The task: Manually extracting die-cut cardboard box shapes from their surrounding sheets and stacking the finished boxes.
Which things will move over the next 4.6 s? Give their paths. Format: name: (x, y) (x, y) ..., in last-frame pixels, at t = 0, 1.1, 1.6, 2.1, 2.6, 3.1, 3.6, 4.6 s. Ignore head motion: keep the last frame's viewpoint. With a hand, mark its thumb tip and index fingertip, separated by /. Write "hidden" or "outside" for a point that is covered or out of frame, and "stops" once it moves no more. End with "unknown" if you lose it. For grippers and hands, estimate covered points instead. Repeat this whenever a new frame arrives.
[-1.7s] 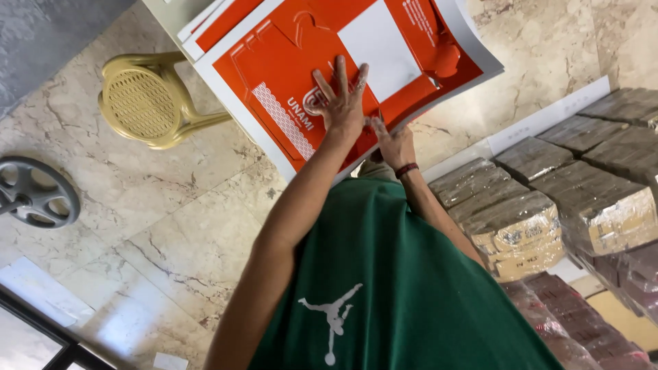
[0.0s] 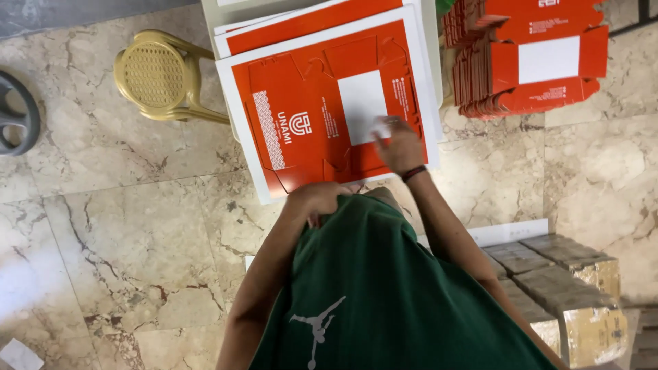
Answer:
left hand: (345, 184)/(358, 165) (250, 156)/(226, 146) (251, 152)/(229, 138) (260, 144)/(234, 133) (249, 76)/(213, 35) (251, 69)/(240, 35) (252, 66)/(241, 37) (246, 149)/(240, 146)
right hand: (372, 138)/(380, 127) (420, 108)/(436, 100) (416, 110)/(436, 103) (414, 98)/(435, 93) (403, 46)/(430, 5) (406, 45)/(414, 1) (406, 43)/(410, 5) (413, 105)/(433, 101)

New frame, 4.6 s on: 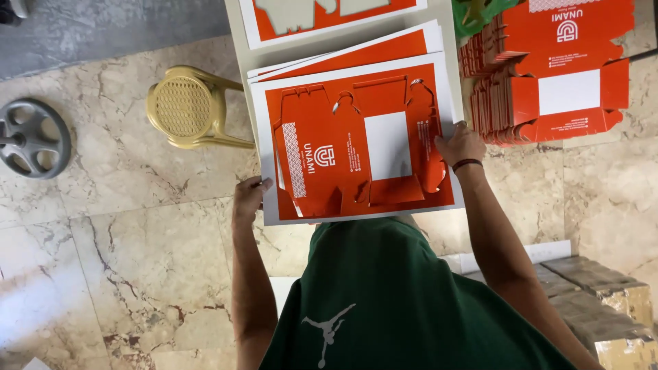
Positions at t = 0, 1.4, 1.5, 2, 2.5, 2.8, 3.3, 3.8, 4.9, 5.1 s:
orange die-cut box blank: (358, 149) (358, 149) (358, 149) (358, 149) (358, 149) (358, 149) (358, 149) (356, 143) (356, 128) (366, 112)
orange and white cardboard border: (356, 140) outside outside outside outside outside outside stops
left hand: (271, 181)/(265, 178) outside (281, 22)/outside (275, 38)/(288, 21) outside outside (252, 17)/outside (304, 168)/(278, 151) (270, 144)/(257, 124) (287, 125)/(284, 106)
right hand: (435, 138)/(455, 134) outside outside (401, 11)/outside outside outside outside (409, 147)/(431, 122) (451, 146)/(458, 125) (466, 147)/(471, 136)

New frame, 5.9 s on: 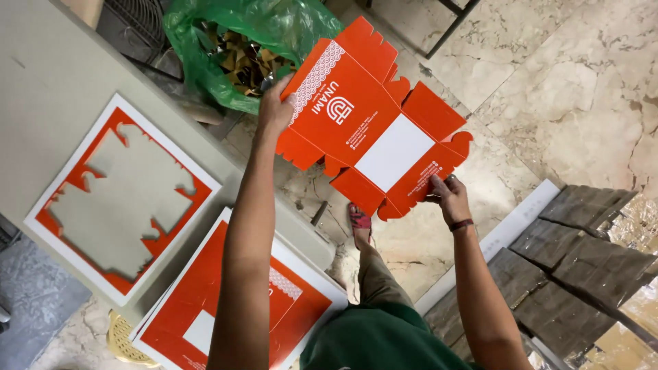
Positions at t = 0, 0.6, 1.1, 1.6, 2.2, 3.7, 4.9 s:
orange printed die-cut sheet: (234, 308) (234, 308) (232, 297) (256, 287) (252, 289) (252, 286) (259, 279)
stack of orange printed sheets: (234, 311) (234, 311) (229, 302) (245, 305) (232, 325) (196, 351) (178, 367)
left hand: (296, 102)/(289, 79) (312, 132)/(297, 124) (273, 277)/(249, 264) outside outside (155, 350)/(144, 344) (166, 307)/(158, 302)
right hand: (431, 175)/(431, 176) (420, 162)/(432, 164) (384, 223)/(386, 219) (334, 294)/(340, 276) (332, 289)/(343, 275) stops

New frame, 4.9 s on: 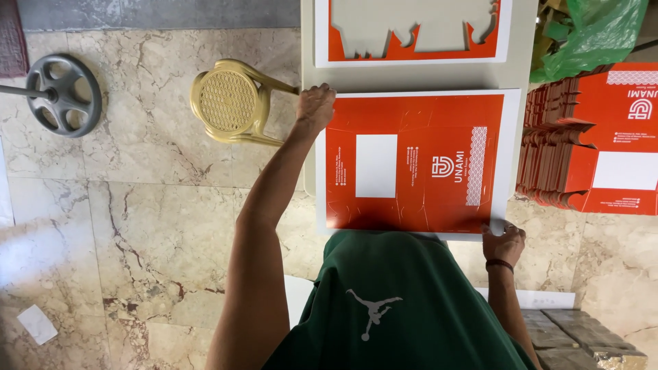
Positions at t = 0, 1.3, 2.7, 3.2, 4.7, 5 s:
orange printed die-cut sheet: (413, 163) (402, 164) (410, 178) (407, 171) stops
stack of orange printed sheets: (413, 165) (375, 123) stops
left hand: (334, 109)/(330, 99) (317, 169)/(315, 160) (335, 231)/(316, 212) (470, 217)/(448, 173) (444, 204)/(470, 157) (415, 208)/(452, 191)
right hand: (486, 229)/(504, 224) (483, 227)/(499, 225) (478, 242)/(474, 244) (474, 239)/(478, 254) (507, 161)/(511, 180) (490, 248)/(468, 248)

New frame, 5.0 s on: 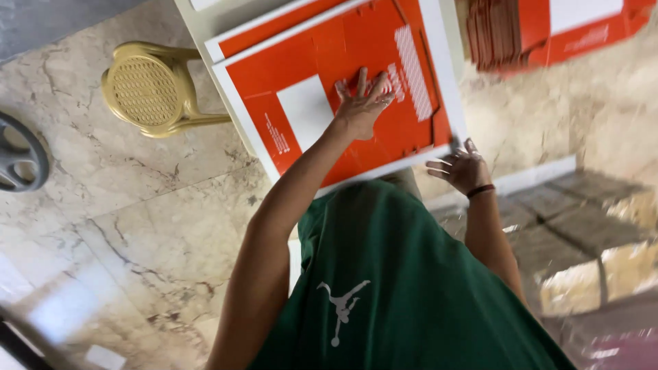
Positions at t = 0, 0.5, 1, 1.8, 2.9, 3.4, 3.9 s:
orange printed die-cut sheet: (339, 90) (356, 106) (363, 101) (362, 99) (372, 90) (369, 106) (361, 99)
left hand: (360, 127)/(393, 93) (376, 160)/(400, 116) (373, 144)/(389, 115) (331, 173)/(348, 129) (306, 151)/(330, 104) (330, 64)/(312, 28) (294, 102)/(283, 101)
right hand: (457, 140)/(436, 149) (389, 160)/(384, 160) (392, 156)/(398, 149) (370, 168)/(370, 173) (320, 203)/(323, 186) (354, 176)/(349, 177) (378, 182)/(388, 175)

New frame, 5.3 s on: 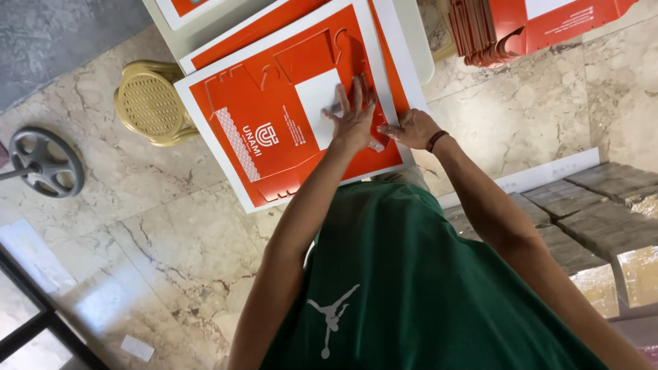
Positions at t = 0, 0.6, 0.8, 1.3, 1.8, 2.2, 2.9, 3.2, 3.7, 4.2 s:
orange printed die-cut sheet: (293, 111) (292, 112) (291, 111) (302, 116) (301, 114) (303, 117) (302, 117) (301, 119) (307, 114) (289, 118)
left hand: (376, 148)/(374, 97) (355, 121)/(364, 94) (329, 145)/(329, 107) (344, 155)/(332, 107) (336, 153)/(325, 107) (327, 161)/(316, 110) (322, 155)/(318, 109) (319, 156)/(307, 110) (321, 155)/(309, 111) (262, 160)/(238, 140)
right hand: (377, 128)/(403, 140) (393, 126)/(401, 134) (405, 151)/(388, 168) (353, 156)/(352, 165) (347, 157)/(347, 160) (340, 161)/(340, 177) (339, 161)/(337, 162) (329, 164)/(331, 162) (326, 166)/(331, 163) (352, 178)/(356, 187)

